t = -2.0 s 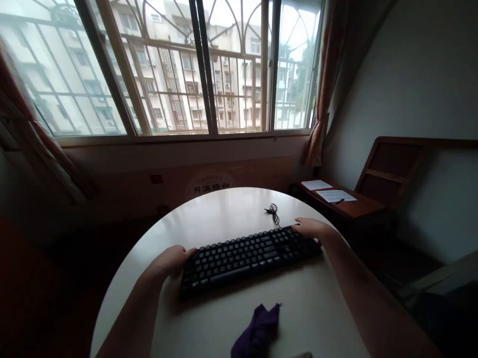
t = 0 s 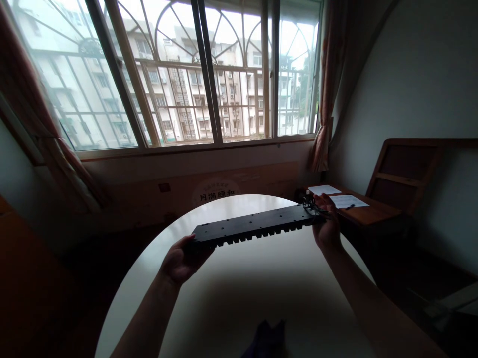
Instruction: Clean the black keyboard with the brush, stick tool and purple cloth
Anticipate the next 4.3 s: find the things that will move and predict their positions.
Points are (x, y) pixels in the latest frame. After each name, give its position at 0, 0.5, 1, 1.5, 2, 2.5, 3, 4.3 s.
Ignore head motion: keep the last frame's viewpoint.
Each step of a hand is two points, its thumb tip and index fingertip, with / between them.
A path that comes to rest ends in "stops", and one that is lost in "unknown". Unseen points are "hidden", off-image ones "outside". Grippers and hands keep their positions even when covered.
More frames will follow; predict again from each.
black keyboard: (255, 224) (247, 219) (250, 222) (238, 218) (242, 221) (242, 221) (240, 215) (230, 212)
left hand: (196, 236)/(204, 231) (193, 238)/(196, 230) (197, 237)/(202, 229) (188, 237)/(192, 229) (193, 239)/(196, 230) (192, 239)/(195, 231) (186, 239)/(189, 229) (175, 231)/(172, 232)
right hand: (324, 208)/(323, 196) (312, 211)/(321, 192) (255, 204)/(264, 173) (239, 207)/(243, 190) (242, 207)/(246, 192) (238, 217)/(242, 204) (262, 223)/(254, 200) (264, 204)/(255, 195)

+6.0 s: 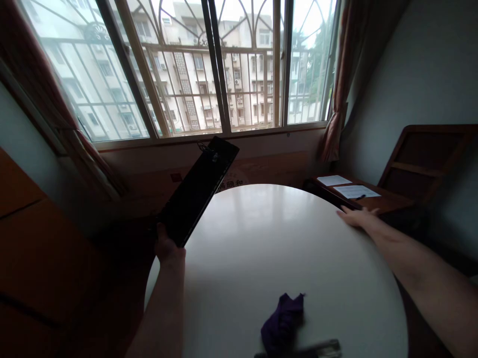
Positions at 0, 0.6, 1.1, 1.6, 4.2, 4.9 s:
black keyboard: (198, 193) (204, 198) (211, 196) (249, 208) (265, 266) (265, 266)
left hand: (161, 225)/(164, 222) (167, 224)/(169, 222) (175, 223)/(182, 219) (206, 219)/(214, 221) (206, 240)/(198, 248) (223, 236)/(221, 242)

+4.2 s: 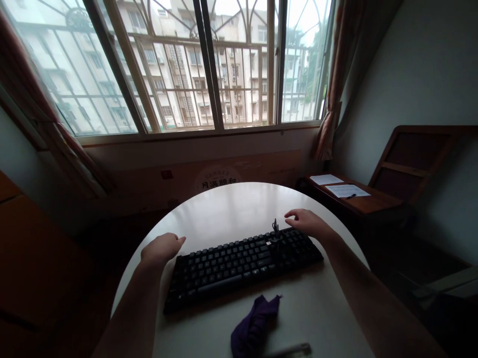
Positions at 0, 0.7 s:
left hand: (185, 238)/(177, 247) (203, 235)/(202, 241)

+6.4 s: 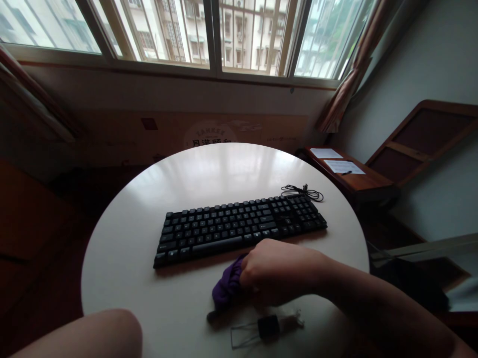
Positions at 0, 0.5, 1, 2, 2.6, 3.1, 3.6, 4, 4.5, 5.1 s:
small thin brush: (220, 314) (222, 300) (275, 170) (253, 178) (222, 202) (185, 207) (188, 211) (190, 205) (183, 204) (188, 199)
right hand: (261, 300)/(264, 292) (253, 294)/(256, 286) (278, 180)/(274, 181) (264, 190)/(255, 183) (237, 206)/(230, 202) (199, 210)/(188, 209) (203, 213)/(191, 211) (204, 208)/(194, 205) (194, 204)/(192, 206) (198, 200)/(193, 201)

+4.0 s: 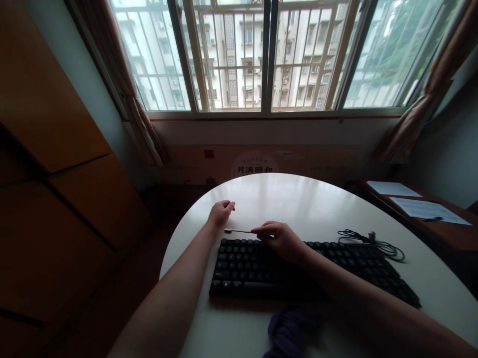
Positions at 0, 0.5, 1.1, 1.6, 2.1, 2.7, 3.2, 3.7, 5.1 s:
small thin brush: (246, 232) (241, 230) (243, 225) (237, 233) (234, 235) (248, 235) (269, 236) (297, 236) (348, 231)
left hand: (234, 203)/(233, 211) (227, 199)/(223, 207) (227, 201)/(226, 208) (229, 202)/(227, 209) (228, 202)/(227, 210) (229, 202)/(227, 209) (229, 201)/(227, 209) stops
right hand: (258, 237)/(249, 232) (251, 232)/(247, 232) (251, 227)/(246, 227) (246, 232)/(239, 234) (242, 235)/(233, 237) (256, 235)/(248, 238) (277, 236)/(269, 237) (303, 238)/(296, 238) (356, 231)/(348, 232)

